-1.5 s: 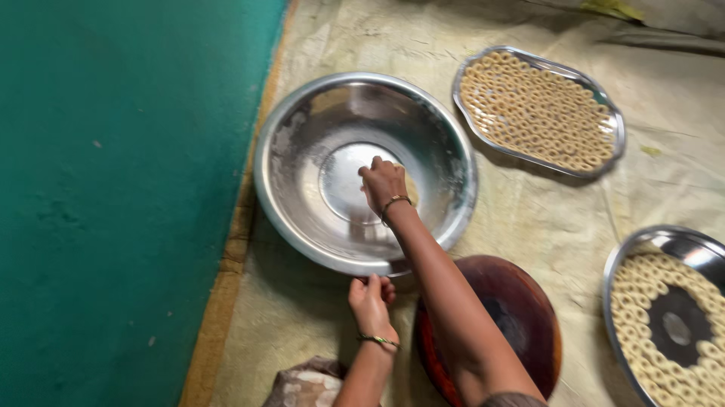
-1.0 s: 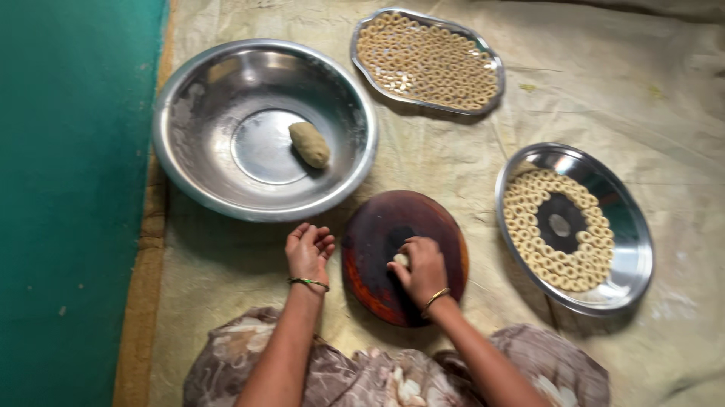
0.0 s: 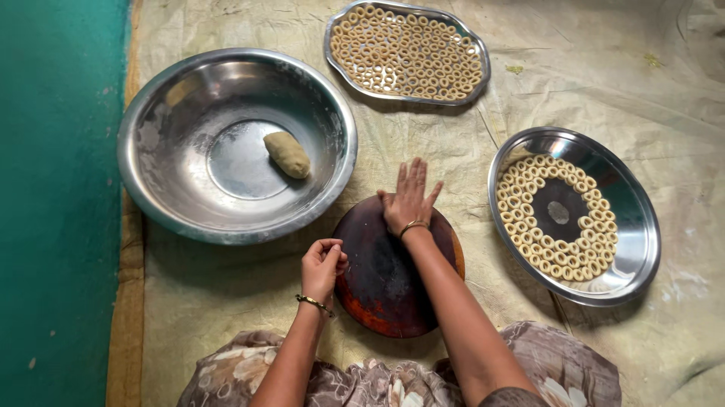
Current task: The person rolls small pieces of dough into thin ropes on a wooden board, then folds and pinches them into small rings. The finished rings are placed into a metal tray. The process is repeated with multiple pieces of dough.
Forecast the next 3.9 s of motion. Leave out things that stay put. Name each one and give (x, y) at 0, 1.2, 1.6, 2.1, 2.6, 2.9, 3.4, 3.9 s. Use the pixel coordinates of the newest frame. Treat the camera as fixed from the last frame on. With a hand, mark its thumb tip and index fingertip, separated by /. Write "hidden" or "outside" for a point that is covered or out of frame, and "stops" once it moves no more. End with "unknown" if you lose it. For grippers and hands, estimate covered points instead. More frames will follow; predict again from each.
small piece of pale dough: hidden (410, 225) (399, 259) (408, 304) (409, 242) (405, 231) (410, 297) (408, 291)
left hand: (337, 245)/(340, 243) (349, 248)/(352, 245) (351, 250)/(355, 248) (353, 251)/(356, 251) (352, 248)/(358, 248) (337, 240)/(352, 246) (329, 242)/(347, 248) (331, 245)/(349, 250)
right hand: (379, 188)/(406, 161) (406, 186)/(431, 164) (379, 257)/(408, 226) (370, 352)/(393, 303) (396, 212)/(416, 185) (391, 195)/(407, 167) (362, 333)/(383, 287) (389, 296)/(413, 265)

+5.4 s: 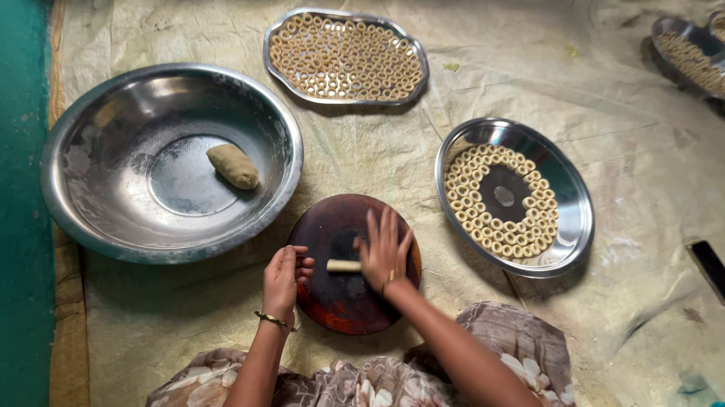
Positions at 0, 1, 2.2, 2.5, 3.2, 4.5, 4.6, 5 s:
small piece of pale dough: (358, 267) (363, 303) (373, 238) (375, 265) (374, 258) (382, 280) stops
left hand: (289, 247)/(306, 252) (298, 252)/(305, 253) (308, 256)/(309, 256) (309, 256)/(311, 255) (313, 258)/(315, 257) (303, 244)/(296, 234) (302, 245)/(292, 234) (308, 250)/(307, 247)
right hand: (357, 237)/(372, 209) (375, 313)/(375, 291) (313, 201)/(324, 166) (317, 261)/(331, 224) (317, 247)/(332, 209) (330, 311)/(338, 270) (332, 309)/(338, 269) (344, 304)/(342, 279)

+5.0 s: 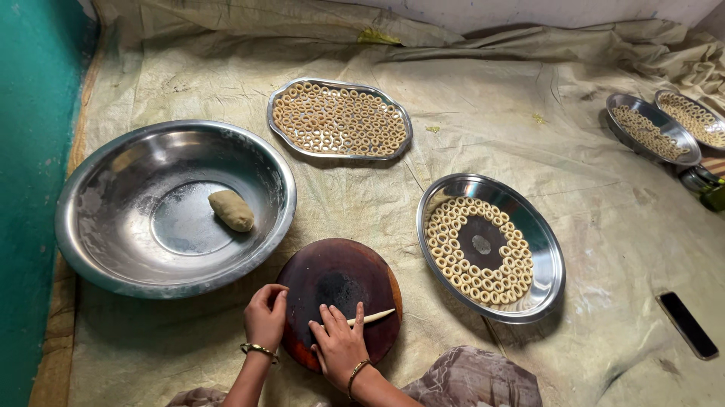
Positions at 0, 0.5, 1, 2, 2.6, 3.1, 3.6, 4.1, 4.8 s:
small piece of pale dough: (357, 321) (362, 322) (345, 317) (338, 274) (334, 319) (339, 309) (340, 283) (336, 316) (342, 281)
left hand: (283, 292)/(283, 289) (365, 326)/(333, 285) (299, 289)/(272, 263) (279, 282)/(270, 267) (271, 287)/(274, 281) (273, 281)/(279, 279) (259, 283)/(273, 279) (258, 292)/(271, 286) (270, 288)/(280, 285)
right hand: (316, 347)/(315, 322) (319, 344)/(320, 312) (315, 310)/(312, 299) (323, 237)/(334, 213) (311, 336)/(331, 296) (302, 315)/(324, 279) (298, 259)/(318, 226) (321, 331)/(342, 291) (339, 246)/(355, 221)

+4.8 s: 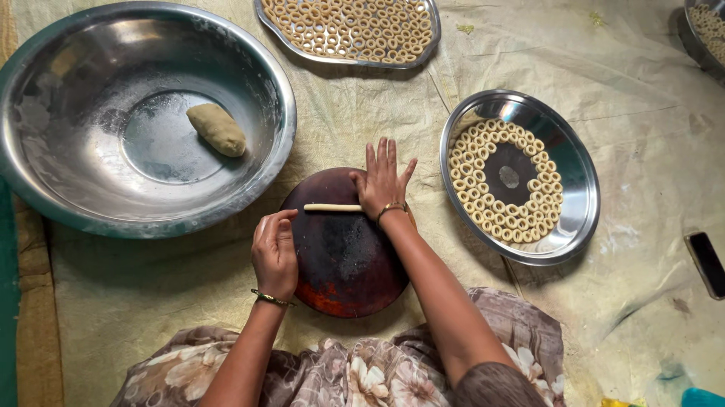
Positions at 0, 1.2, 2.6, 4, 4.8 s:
small piece of pale dough: (356, 208) (350, 214) (349, 213) (357, 217) (362, 236)
right hand: (353, 170)/(371, 142) (363, 173)/(382, 145) (324, 175)/(339, 141) (304, 195)/(316, 156) (291, 237)/(300, 198)

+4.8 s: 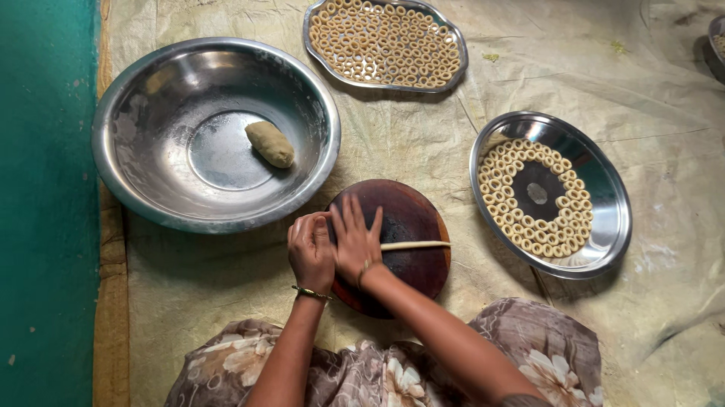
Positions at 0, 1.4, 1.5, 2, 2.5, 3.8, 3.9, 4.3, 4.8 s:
small piece of pale dough: (392, 245) (395, 252) (395, 252) (395, 252) (391, 256) (382, 252) (385, 253) (381, 240) (375, 230)
left hand: (320, 218)/(326, 216) (344, 257)/(340, 253) (341, 259)/(337, 255) (334, 258)/(327, 252) (331, 255)/(328, 249) (313, 231)/(315, 227) (313, 232)/(314, 228) (317, 229)/(318, 225) (310, 227)/(311, 224)
right hand: (327, 241)/(336, 205) (569, 227)/(617, 241) (569, 219)/(616, 228) (554, 187)/(590, 185) (375, 271)/(382, 262) (314, 264)/(322, 228) (319, 266)/(333, 227) (335, 237)/(354, 204) (333, 205)/(358, 178)

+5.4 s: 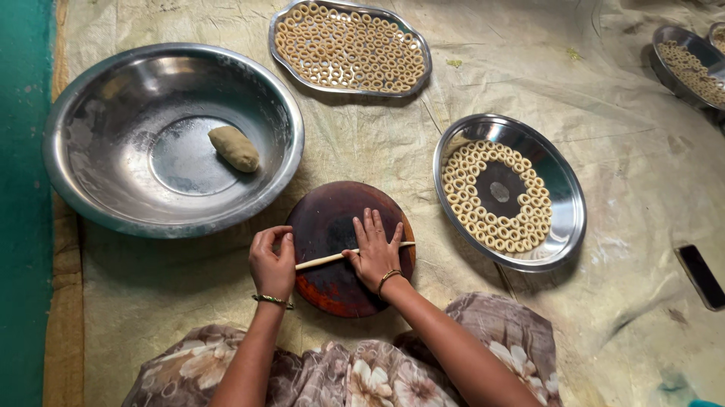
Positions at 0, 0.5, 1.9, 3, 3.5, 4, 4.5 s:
small piece of pale dough: (353, 252) (350, 224) (355, 247) (358, 255) (356, 237) (362, 253) (357, 253)
right hand: (344, 249)/(357, 217) (345, 185)/(360, 163) (292, 290)/(310, 244) (297, 314)/(312, 267) (291, 259)/(299, 222) (300, 316)/(310, 268) (354, 306)/(367, 262)

